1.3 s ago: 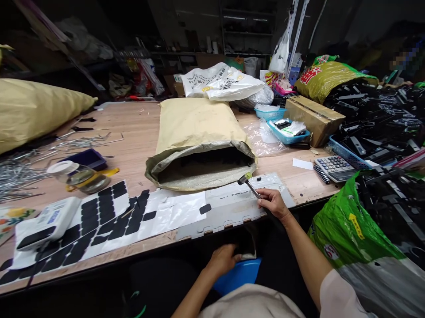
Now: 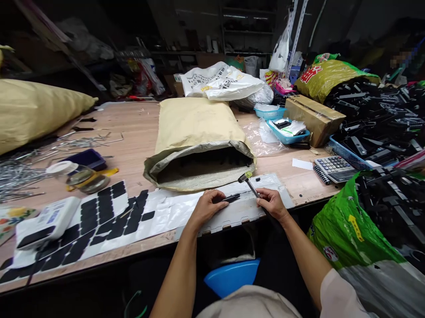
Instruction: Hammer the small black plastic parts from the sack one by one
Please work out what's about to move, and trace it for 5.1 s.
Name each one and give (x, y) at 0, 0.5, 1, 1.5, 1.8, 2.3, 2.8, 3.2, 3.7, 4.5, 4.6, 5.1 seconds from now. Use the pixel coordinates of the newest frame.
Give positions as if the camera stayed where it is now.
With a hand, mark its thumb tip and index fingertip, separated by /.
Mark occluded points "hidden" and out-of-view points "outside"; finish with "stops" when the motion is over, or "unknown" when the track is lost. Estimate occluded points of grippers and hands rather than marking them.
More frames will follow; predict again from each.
small hammer with yellow tip: (258, 196) (243, 205) (250, 203) (257, 196) (257, 197) (256, 197) (258, 196) (256, 196) (238, 207) (247, 202) (251, 197) (251, 198)
small black plastic part: (230, 198) (222, 199) (228, 200) (227, 200) (240, 248) hidden hidden hidden hidden hidden hidden hidden
small black plastic part: hidden hidden hidden hidden hidden hidden hidden (219, 199) (216, 199) (220, 201) (219, 200) (242, 251)
left hand: (228, 203)/(225, 200) (229, 203)/(227, 201) (229, 203)/(228, 200) (227, 205)/(225, 203) (240, 251)/(238, 250) (244, 209)/(242, 213) unknown
right hand: (256, 200)/(252, 192) (246, 211)/(237, 204) (252, 209)/(243, 203) (257, 202)/(251, 196) (257, 203)/(250, 196) (255, 203)/(250, 196) (256, 200)/(252, 192) (256, 202)/(251, 194) (240, 213)/(232, 208) (247, 207)/(241, 200) (250, 203)/(245, 196) (250, 203)/(244, 195)

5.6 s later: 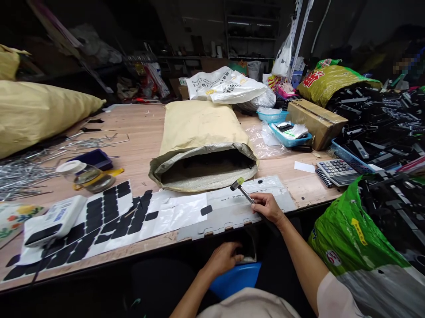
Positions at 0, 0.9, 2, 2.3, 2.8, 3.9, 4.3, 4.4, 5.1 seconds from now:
small hammer with yellow tip: (252, 201) (254, 197) (245, 207) (250, 204) (259, 197) (257, 199) stops
left hand: (241, 257)/(242, 249) (209, 168)/(210, 169) (231, 201)/(229, 199) (231, 201)/(230, 197) (230, 197)/(230, 198) (240, 245)/(239, 243) (246, 250)/(245, 246) (216, 177)/(215, 180) (217, 186)/(215, 185)
right hand: (252, 206)/(246, 198) (252, 201)/(247, 194) (247, 213)/(239, 207) (249, 209)/(243, 201) (258, 200)/(252, 193) stops

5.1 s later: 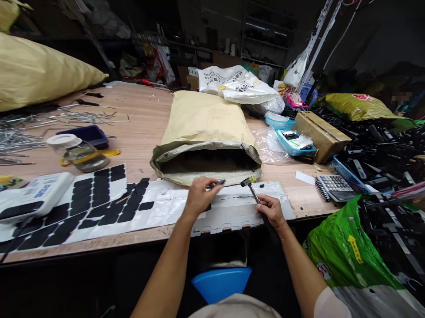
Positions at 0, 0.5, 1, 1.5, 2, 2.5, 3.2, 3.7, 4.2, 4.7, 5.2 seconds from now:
small hammer with yellow tip: (258, 201) (247, 208) (251, 204) (254, 204) (257, 201) (257, 201) (255, 202) (255, 199) (256, 198) (255, 197) (245, 205)
small black plastic part: (216, 184) (224, 198) (225, 199) (225, 199) (222, 230) hidden hidden hidden hidden hidden hidden
left hand: (219, 184)/(217, 182) (229, 202)/(227, 198) (229, 202)/(227, 199) (228, 202)/(226, 199) (228, 231)/(226, 230) (229, 253)/(228, 249) (242, 253)/(244, 256) (208, 151)/(209, 156) (209, 163)/(208, 162) (228, 199)/(227, 189) (226, 198)/(226, 196)
right hand: (257, 205)/(252, 197) (249, 215)/(242, 208) (250, 210)/(245, 202) (252, 209)/(248, 201) (257, 204)/(251, 197) (256, 205)/(251, 198) (254, 206)/(250, 198) (254, 202)/(250, 197) (256, 200)/(251, 195) (255, 199)/(251, 194) (246, 210)/(241, 200)

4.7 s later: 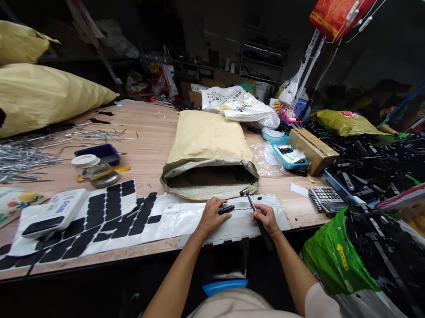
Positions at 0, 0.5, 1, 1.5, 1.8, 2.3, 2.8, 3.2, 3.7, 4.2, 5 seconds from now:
small hammer with yellow tip: (254, 210) (245, 218) (242, 219) (246, 219) (258, 210) (261, 210) (260, 209) (259, 209) (259, 209) (252, 214) (243, 212)
small black plastic part: hidden hidden hidden hidden hidden hidden hidden hidden (231, 186) (227, 206) (226, 206)
left hand: (229, 212)/(229, 202) (227, 211)/(227, 209) (228, 212)/(227, 210) (230, 212)/(230, 209) (227, 209)/(229, 209) (225, 258)/(225, 257) (247, 263)/(249, 263) unknown
right hand: (254, 212)/(250, 207) (246, 223)/(241, 213) (243, 224)/(237, 214) (246, 224)/(242, 215) (258, 213)/(254, 206) (261, 210)/(257, 204) (260, 210)/(256, 205) (258, 211)/(254, 206) (258, 210)/(254, 206) (250, 217)/(248, 207) (242, 217)/(239, 206)

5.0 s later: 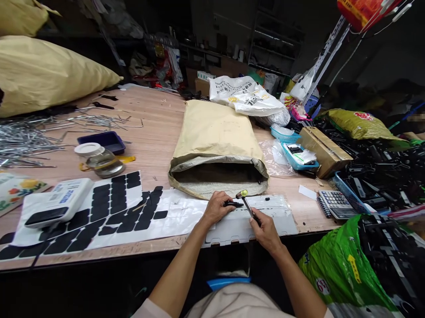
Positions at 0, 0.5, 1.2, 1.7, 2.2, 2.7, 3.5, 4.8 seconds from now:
small hammer with yellow tip: (252, 213) (258, 209) (264, 210) (270, 207) (269, 206) (259, 211) (258, 211) (268, 208)
left hand: (235, 206)/(234, 203) (235, 205)/(233, 203) (237, 260)/(237, 258) (256, 195)/(256, 199) (244, 184)/(242, 183) (237, 203)/(238, 200) (240, 204)/(240, 200) (230, 263)/(231, 259)
right hand: (250, 218)/(247, 207) (256, 213)/(254, 205) (263, 209)/(259, 204) (268, 208)/(266, 204) (269, 206)/(265, 201) (258, 215)/(255, 204) (257, 218)/(253, 206) (266, 209)/(263, 204)

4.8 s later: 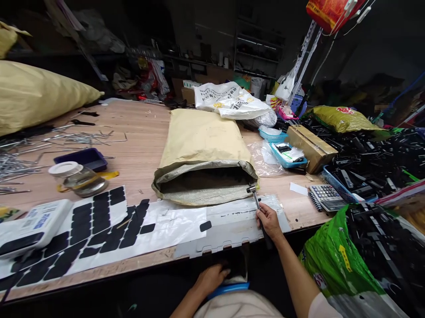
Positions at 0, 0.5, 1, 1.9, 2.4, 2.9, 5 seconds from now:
small hammer with yellow tip: (259, 209) (260, 208) (263, 207) (245, 220) (242, 223) (247, 221) (258, 210)
left hand: (226, 270)/(228, 266) (254, 234)/(255, 235) (243, 181)/(240, 184) (228, 216)/(226, 212) (228, 216)/(228, 210) (229, 215)/(230, 209) (211, 179)/(209, 183)
right hand: (256, 210)/(254, 205) (258, 209)/(256, 203) (261, 206)/(258, 201) (246, 226)/(241, 214) (243, 231)/(237, 220) (246, 228)/(242, 218) (256, 211)/(253, 205)

